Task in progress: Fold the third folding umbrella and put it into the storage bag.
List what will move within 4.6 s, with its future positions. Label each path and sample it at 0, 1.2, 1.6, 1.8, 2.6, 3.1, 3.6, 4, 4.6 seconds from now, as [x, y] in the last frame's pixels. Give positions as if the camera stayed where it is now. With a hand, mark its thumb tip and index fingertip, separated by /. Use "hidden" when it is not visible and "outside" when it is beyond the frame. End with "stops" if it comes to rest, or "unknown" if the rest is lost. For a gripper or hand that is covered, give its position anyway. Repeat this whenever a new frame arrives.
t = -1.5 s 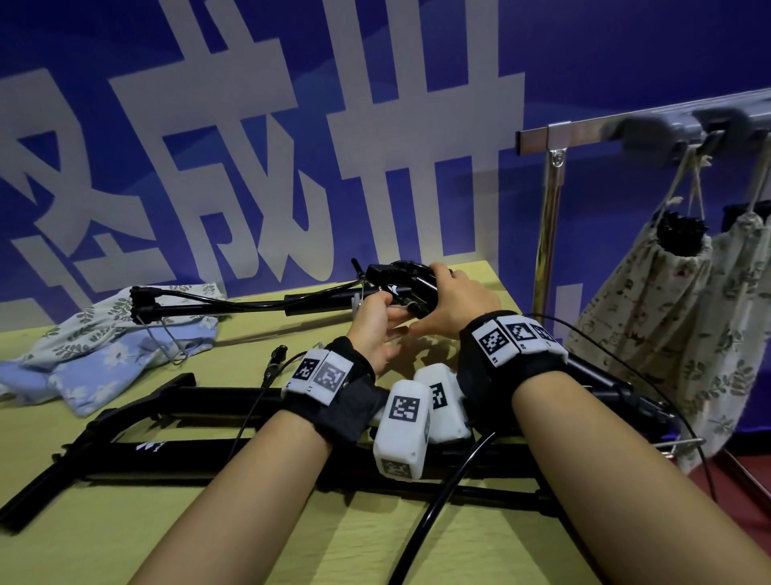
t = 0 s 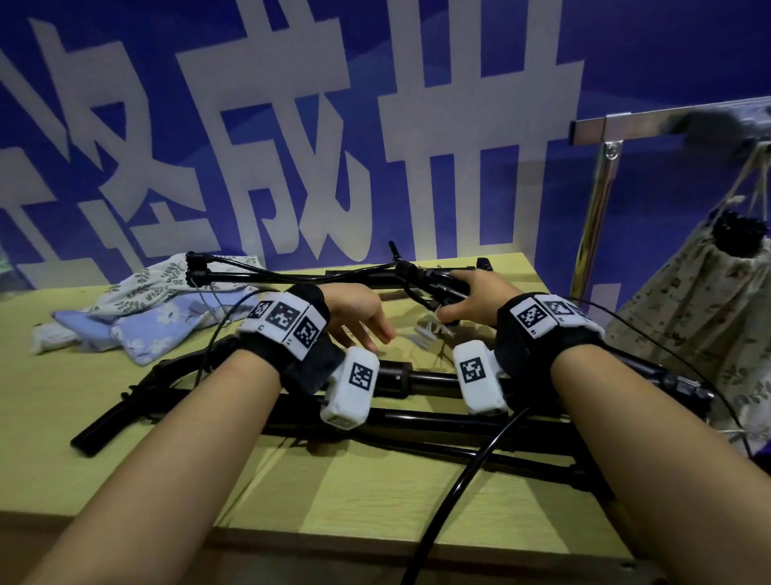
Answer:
black hand pump (folding umbrella): [554, 341] [435, 255] [433, 258] [432, 256] [446, 243] [515, 226] [567, 229] [605, 186] [672, 230]
light blue floral drawstring bag: [169, 323] [169, 323] [169, 323] [177, 302] [134, 241] [125, 224] [180, 167] [334, 93] [411, 339]
white leaf-print drawstring bag: [157, 286] [157, 286] [157, 286] [157, 286] [213, 251] [245, 240] [236, 285] [92, 338] [92, 338]
right hand: [432, 319]/[435, 290] [324, 276]/[328, 253] [322, 279]/[326, 255] [324, 274]/[326, 251] [326, 259]/[328, 231] [369, 234]/[372, 204] [402, 223]/[408, 191] [463, 177]/[477, 137] [540, 223]/[548, 188]

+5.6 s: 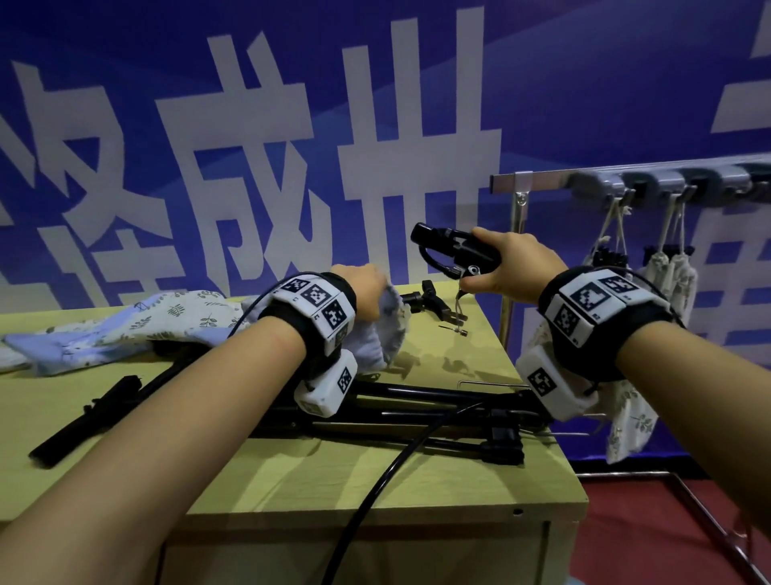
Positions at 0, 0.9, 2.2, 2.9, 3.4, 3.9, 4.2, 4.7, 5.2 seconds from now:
black hand pump (folding umbrella): [548, 280] [519, 259] [577, 251] [579, 282] [591, 282] [595, 279] [560, 275] [509, 208] [461, 170]
light blue floral drawstring bag: [367, 332] [395, 270] [403, 286] [416, 299] [421, 298] [435, 283] [407, 267] [394, 233] [352, 256]
left hand: [375, 306]/[383, 289] [375, 215]/[387, 159] [404, 222]/[435, 200] [419, 236]/[426, 198] [421, 225]/[435, 224] [432, 296]/[448, 205] [441, 241]/[444, 208] [396, 187]/[397, 159] [351, 213]/[343, 185]
right hand: [457, 282]/[461, 248] [422, 248]/[433, 202] [452, 282]/[427, 219] [454, 262]/[455, 195] [452, 271]/[444, 211] [479, 245]/[483, 247] [487, 266]/[499, 266] [508, 226]/[517, 182] [559, 179]/[597, 124]

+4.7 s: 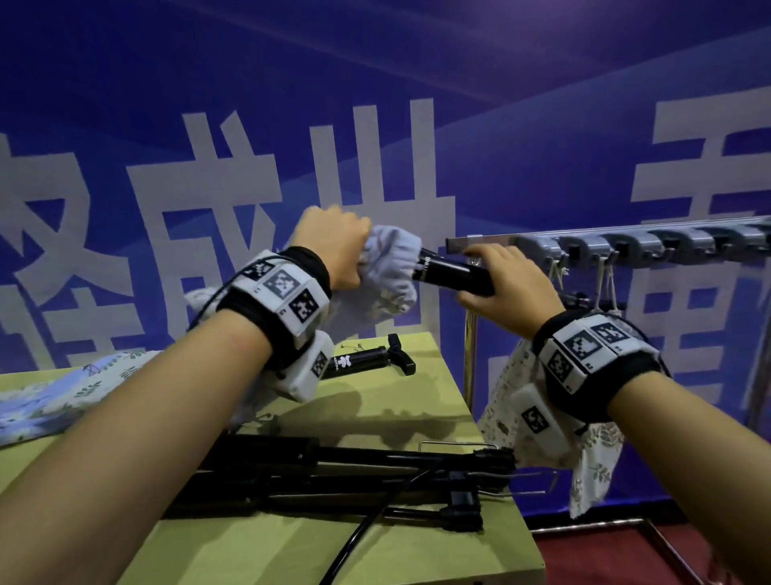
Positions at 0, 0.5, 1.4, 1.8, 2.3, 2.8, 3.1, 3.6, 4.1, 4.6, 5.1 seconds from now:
black hand pump (folding umbrella): [458, 274] [413, 241] [477, 147] [559, 63] [660, 95] [728, 253] [719, 295] [676, 355] [610, 378] [605, 372] [631, 375]
light blue floral drawstring bag: [355, 296] [314, 318] [394, 323] [491, 260] [575, 297] [633, 416] [661, 469] [630, 488] [614, 496] [613, 480] [611, 477]
left hand: [355, 255]/[356, 229] [313, 278]/[305, 253] [409, 271]/[397, 265] [506, 212]/[493, 209] [584, 240]/[581, 236] [637, 341]/[630, 338] [667, 399]/[680, 373] [595, 363]/[628, 347] [584, 388]/[599, 397] [558, 373]/[570, 382] [577, 372]/[599, 383]
right hand: [458, 290]/[464, 251] [498, 250]/[526, 205] [560, 229]/[551, 205] [631, 197]/[621, 178] [661, 247]/[653, 249] [751, 247]/[736, 247] [714, 307]/[745, 302] [699, 369]/[702, 365] [686, 395]/[677, 390] [713, 419]/[670, 394] [668, 421]/[670, 431]

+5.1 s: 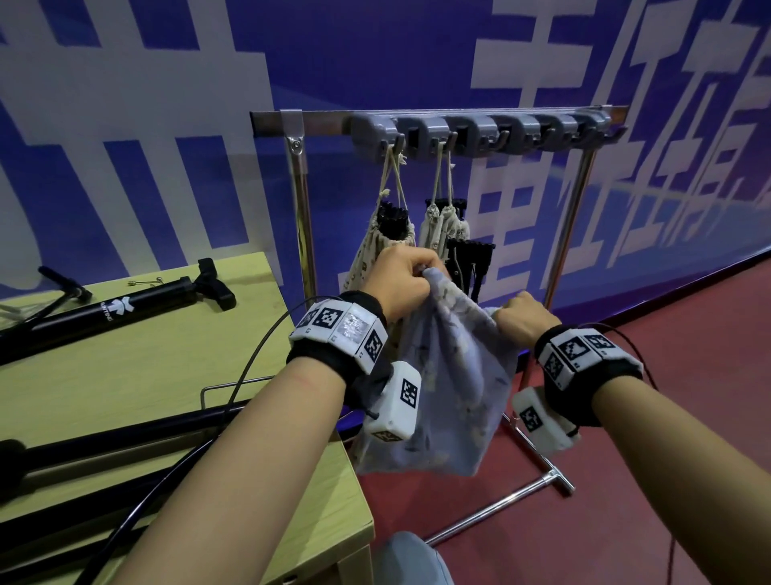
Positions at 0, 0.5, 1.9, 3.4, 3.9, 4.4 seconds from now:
black hand pump (folding umbrella): [467, 275] [477, 306] [458, 313] [443, 300] [443, 301] [440, 294]
light blue floral drawstring bag: [448, 380] [459, 395] [452, 393] [463, 390] [448, 405] [449, 393]
left hand: [417, 279]/[437, 288] [435, 338]/[438, 348] [400, 295]/[427, 306] [402, 283]/[419, 266] [419, 275]/[425, 269] [402, 258]/[414, 265]
right hand: [496, 314]/[497, 323] [509, 308]/[526, 314] [542, 316]/[538, 315] [524, 300]/[518, 270] [495, 307]/[485, 303] [493, 277]/[483, 294]

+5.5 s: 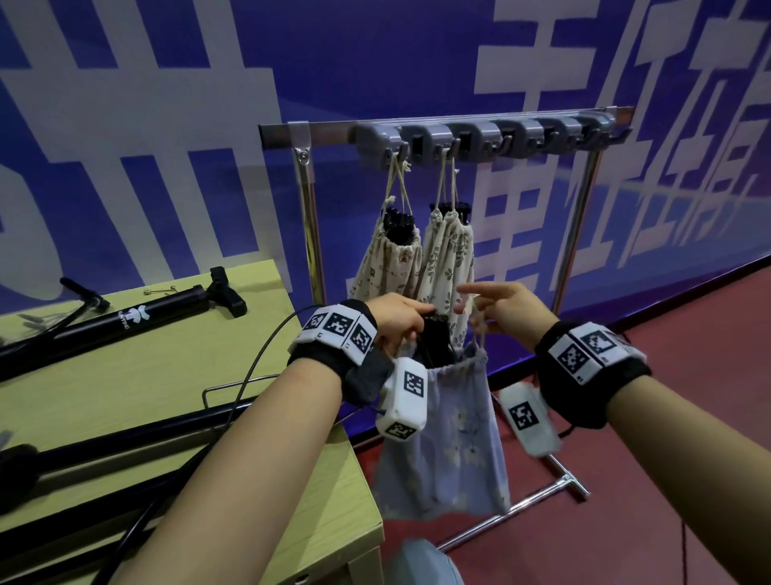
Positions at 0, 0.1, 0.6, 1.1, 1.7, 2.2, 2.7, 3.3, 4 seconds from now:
black hand pump (folding umbrella): [436, 344] [446, 350] [438, 358] [467, 350] [470, 331] [455, 336] [445, 355] [443, 355] [451, 356]
light blue floral drawstring bag: [448, 434] [457, 446] [449, 458] [439, 410] [442, 414] [454, 416] [422, 448] [443, 417] [450, 428]
left hand: [414, 327]/[433, 305] [416, 340]/[444, 316] [410, 339]/[435, 330] [411, 300]/[429, 291] [429, 279]/[427, 274] [411, 312]/[431, 301] [418, 300]/[424, 281] [430, 305]/[430, 283] [432, 310]/[442, 289]
right hand: [495, 319]/[461, 296] [488, 324]/[456, 293] [463, 309]/[458, 306] [497, 317]/[471, 300] [490, 291]/[483, 293] [496, 285]/[490, 299] [459, 319]/[454, 333] [476, 299]/[464, 307] [470, 310]/[472, 312]

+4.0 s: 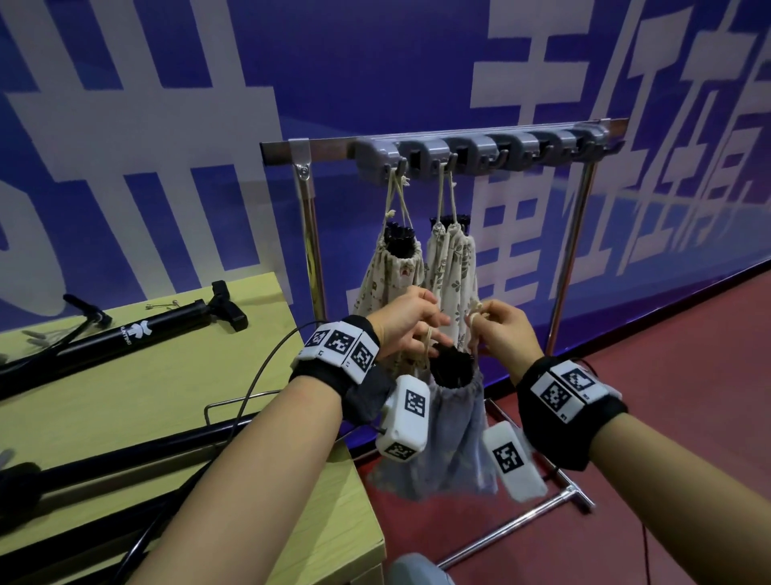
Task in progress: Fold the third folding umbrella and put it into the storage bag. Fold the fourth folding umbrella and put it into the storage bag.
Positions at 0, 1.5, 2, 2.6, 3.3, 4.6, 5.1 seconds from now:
black hand pump (folding umbrella): [452, 368] [524, 216] [490, 213] [484, 215] hidden hidden hidden
light blue floral drawstring bag: [452, 440] [554, 316] [511, 311] [496, 276] hidden hidden hidden
black T-handle pump with hose (folding umbrella): [54, 479] [54, 479] [54, 479] [54, 479] [54, 479] [54, 479] [16, 489]
left hand: [432, 322]/[441, 302] [531, 177]/[545, 153] [481, 191]/[497, 167] [453, 199]/[477, 179] [381, 188]/[412, 173] [16, 373]/[37, 364] outside
right hand: [470, 321]/[472, 324] [540, 167]/[530, 181] [496, 166]/[491, 172] [514, 216]/[502, 215] [422, 214]/[410, 222] [86, 390]/[84, 396] [112, 474]/[119, 469]

